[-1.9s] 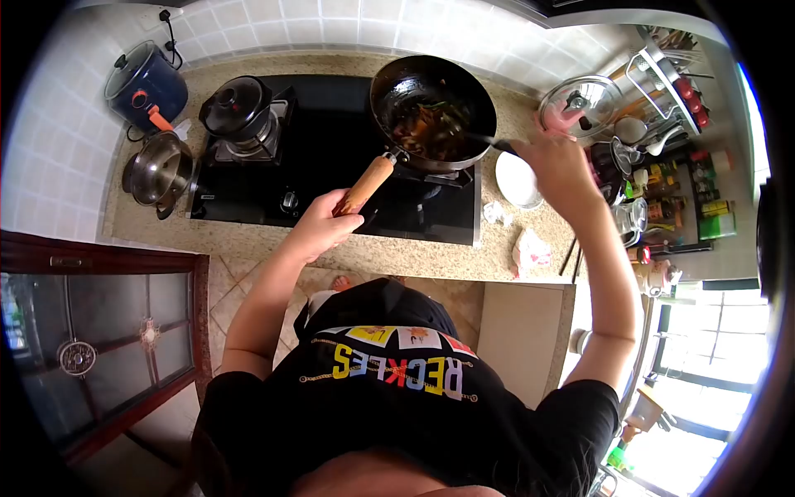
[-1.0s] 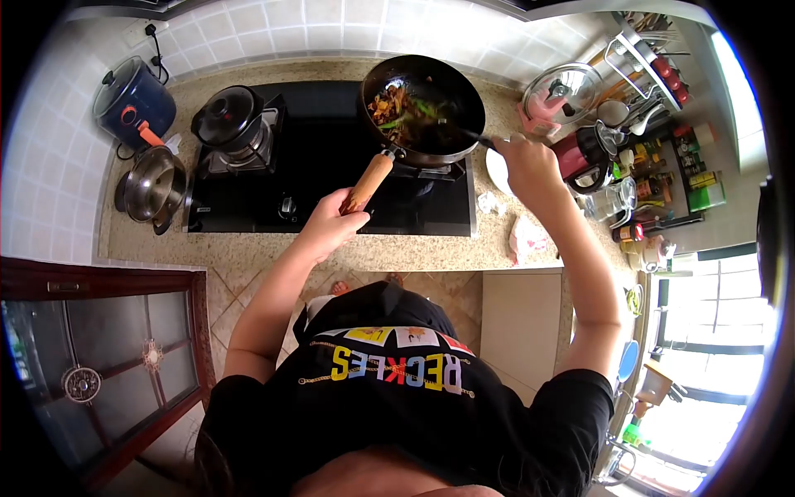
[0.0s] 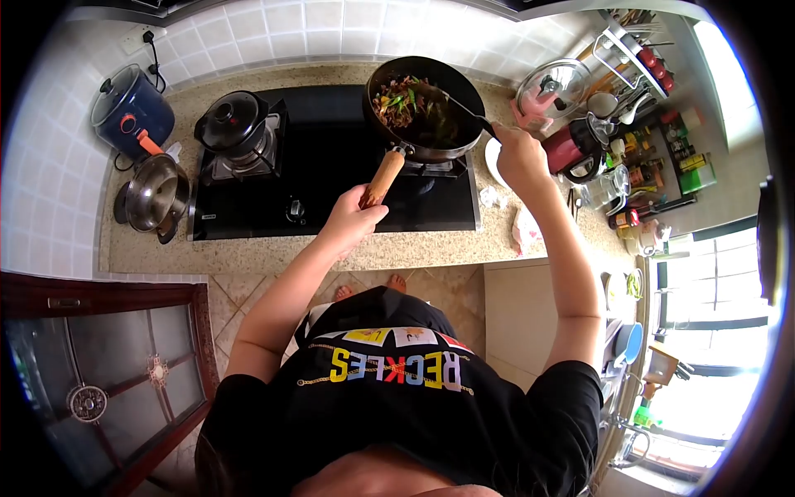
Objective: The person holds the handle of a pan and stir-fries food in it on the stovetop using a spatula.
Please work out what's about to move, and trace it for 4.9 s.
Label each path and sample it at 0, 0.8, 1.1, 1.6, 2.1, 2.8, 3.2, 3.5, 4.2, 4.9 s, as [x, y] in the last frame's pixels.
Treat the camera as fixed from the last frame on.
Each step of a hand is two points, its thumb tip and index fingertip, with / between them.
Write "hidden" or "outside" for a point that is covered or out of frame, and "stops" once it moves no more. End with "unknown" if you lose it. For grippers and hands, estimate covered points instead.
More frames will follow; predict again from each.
metal spatula with black handle: [470, 113] [470, 118] [465, 133] [473, 123] [477, 142] [485, 131] [494, 105] [457, 102] [478, 99] [499, 127]
left hand: [387, 211]/[383, 202] [383, 209]/[381, 199] [382, 208]/[379, 198] [383, 207]/[379, 199] [383, 207]/[380, 199] [385, 208]/[378, 188] [383, 209]/[376, 185] stops
right hand: [503, 145]/[493, 128] [507, 143]/[501, 134] [497, 173]/[492, 153] [510, 152]/[502, 142] [524, 174]/[508, 153] [520, 143]/[518, 141] [530, 106]/[539, 99] [486, 107]/[499, 109] [513, 106]/[515, 105] [564, 138]/[539, 127]

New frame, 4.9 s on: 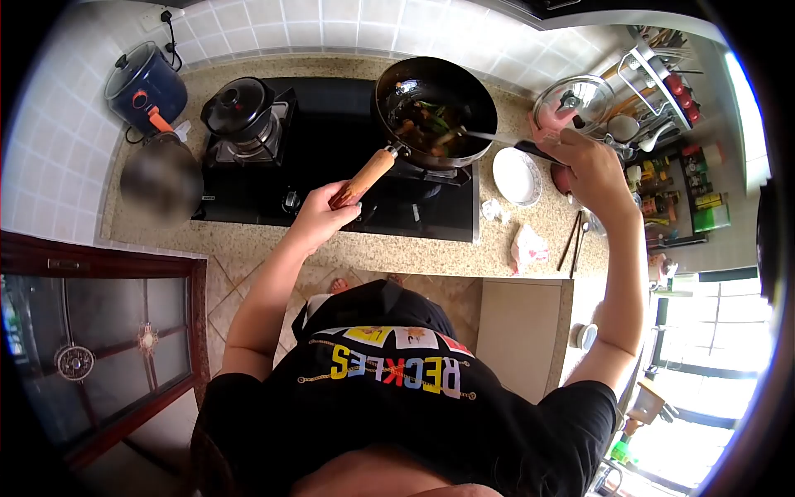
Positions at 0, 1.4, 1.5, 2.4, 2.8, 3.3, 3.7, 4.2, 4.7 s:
metal spatula with black handle: [499, 139] [475, 122] [457, 139] [471, 140] [454, 141] [490, 125] [461, 128] [475, 118] [463, 122]
left hand: [360, 211]/[360, 189] [349, 205]/[354, 183] [347, 206]/[353, 184] [399, 241]/[392, 230] [393, 241]/[387, 231] [389, 237]/[387, 224] [391, 236]/[387, 223] [390, 236]/[386, 225] [387, 237]/[380, 227]
right hand: [570, 160]/[543, 144] [499, 161]/[496, 143] [493, 179]/[483, 153] [506, 166]/[505, 161] [481, 173]/[481, 167] [524, 124]/[542, 128] [497, 160]/[509, 160] [512, 132]/[516, 130] [496, 149]/[487, 134]

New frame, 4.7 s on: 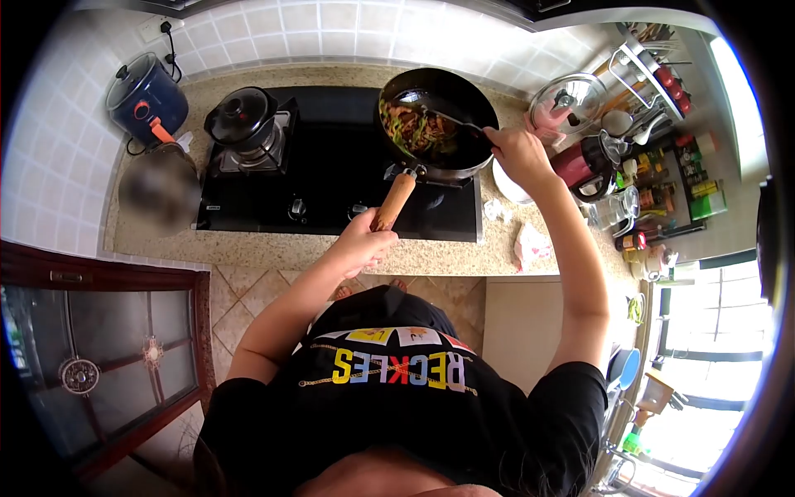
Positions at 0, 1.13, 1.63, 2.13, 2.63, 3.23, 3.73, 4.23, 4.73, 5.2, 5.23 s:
metal spatula with black handle: [465, 124] [485, 126] [478, 155] [481, 118] [477, 172] [458, 151] [473, 134] [479, 142] [489, 165] [469, 132] [462, 138]
left hand: [398, 237]/[390, 228] [393, 237]/[388, 227] [395, 231]/[392, 222] [394, 236]/[390, 226] [396, 231]/[392, 222] [392, 229]/[388, 220] [390, 229]/[387, 221] [390, 232]/[384, 225] [392, 225]/[388, 217] [388, 216]/[384, 210] [387, 214]/[382, 209]
right hand: [498, 148]/[488, 135] [516, 125]/[529, 127] [530, 170]/[535, 167] [516, 148]/[518, 149] [529, 202]/[515, 188] [490, 196]/[487, 171] [500, 167]/[499, 161] [512, 174]/[510, 164] [535, 207]/[526, 184] [509, 173]/[500, 151] [509, 177]/[499, 153]

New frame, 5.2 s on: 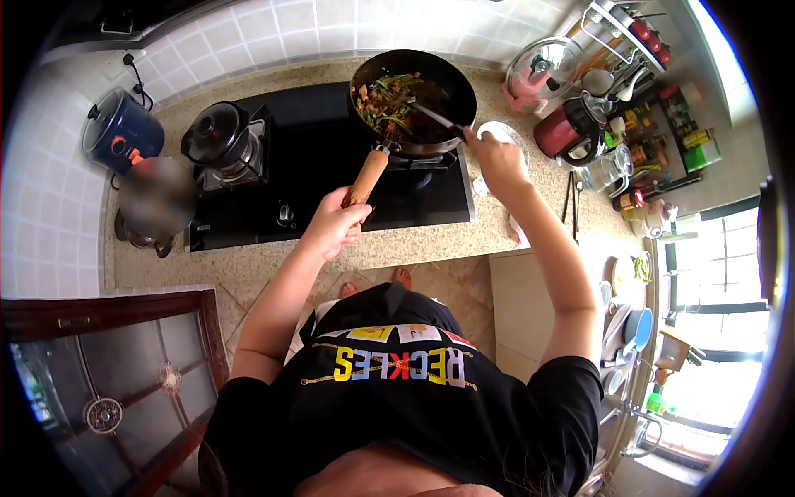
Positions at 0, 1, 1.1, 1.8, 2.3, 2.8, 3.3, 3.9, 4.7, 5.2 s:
black wok with wooden handle: [412, 104] [411, 105] [411, 105] [413, 105] [411, 106] [409, 106] [409, 107] [418, 110] [428, 124] [428, 124]
metal spatula with black handle: [439, 118] [440, 122] [451, 140] [465, 135] [479, 141] [452, 130] [451, 142] [455, 148] stops
left hand: [370, 209]/[364, 204] [365, 207]/[359, 205] [365, 207]/[359, 206] [365, 208]/[359, 205] [365, 207]/[361, 204] [364, 208]/[359, 205] [360, 207]/[362, 195] [311, 219]/[332, 215] [449, 324]/[452, 323] [463, 330]/[464, 329]
right hand: [491, 152]/[477, 129] [484, 157]/[473, 136] [497, 170]/[485, 150] [518, 162]/[496, 137] [528, 171]/[508, 149] [489, 168]/[483, 152] [496, 190]/[505, 156] [467, 288]/[466, 281] [482, 349]/[479, 340] [489, 353]/[486, 344]

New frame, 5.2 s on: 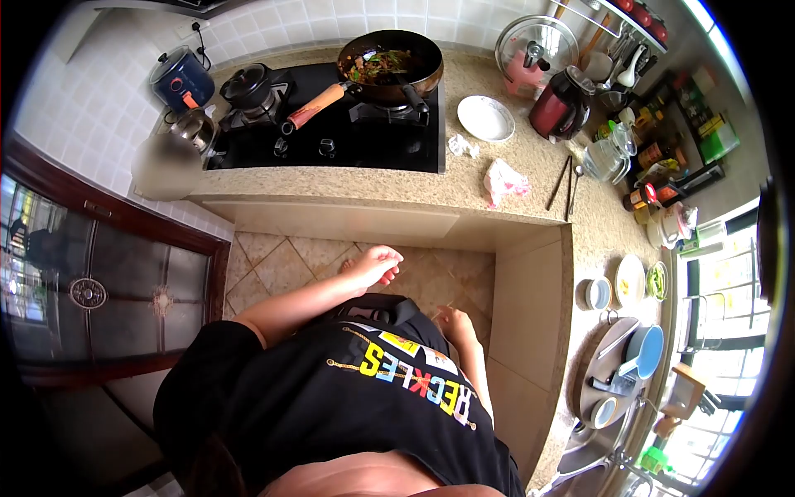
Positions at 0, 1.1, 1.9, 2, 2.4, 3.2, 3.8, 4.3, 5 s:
left hand: [397, 260]/[401, 262] [409, 269]/[434, 267] outside outside outside [440, 387]/[514, 439] [368, 412]/[500, 432] [373, 490]/[492, 446] outside/[448, 495]
right hand: [440, 318]/[440, 308] [431, 313]/[431, 305] [447, 336]/[448, 333] [448, 341]/[449, 335] [443, 335]/[444, 328] [443, 308]/[444, 305] [447, 304]/[448, 295] [445, 304]/[447, 295] [437, 311]/[438, 302]

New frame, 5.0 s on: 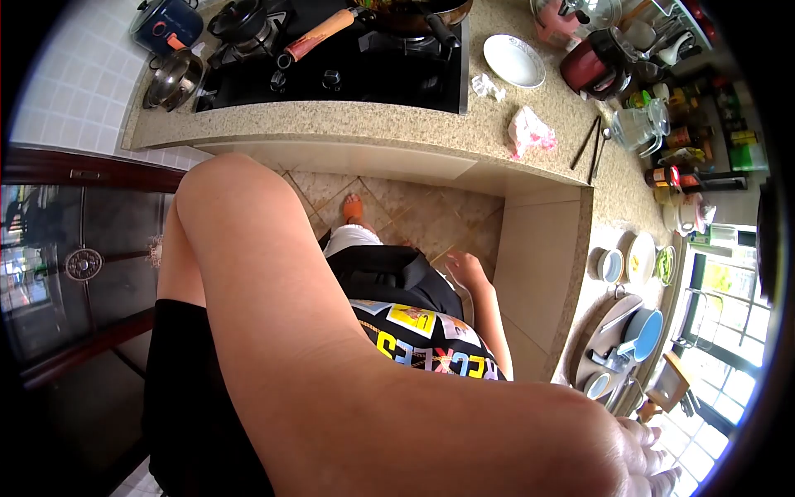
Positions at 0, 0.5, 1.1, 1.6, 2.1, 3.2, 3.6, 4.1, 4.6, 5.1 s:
metal spatula with black handle: [436, 24] [436, 24] [436, 24] [436, 24] [436, 24] [436, 24] [436, 24] [425, 17] outside outside
small crumpled white tissue: [487, 87] [487, 87] [487, 87] [487, 87] [485, 88] [416, 135] [494, 102] [477, 86] [452, 64] [452, 64]
right hand: [447, 263]/[449, 253] [444, 266]/[445, 257] [420, 253]/[419, 243] [421, 233]/[423, 223] [480, 90]/[490, 85] [415, 134]/[416, 136] [492, 111]/[503, 101] [425, 25]/[433, 16] outside outside

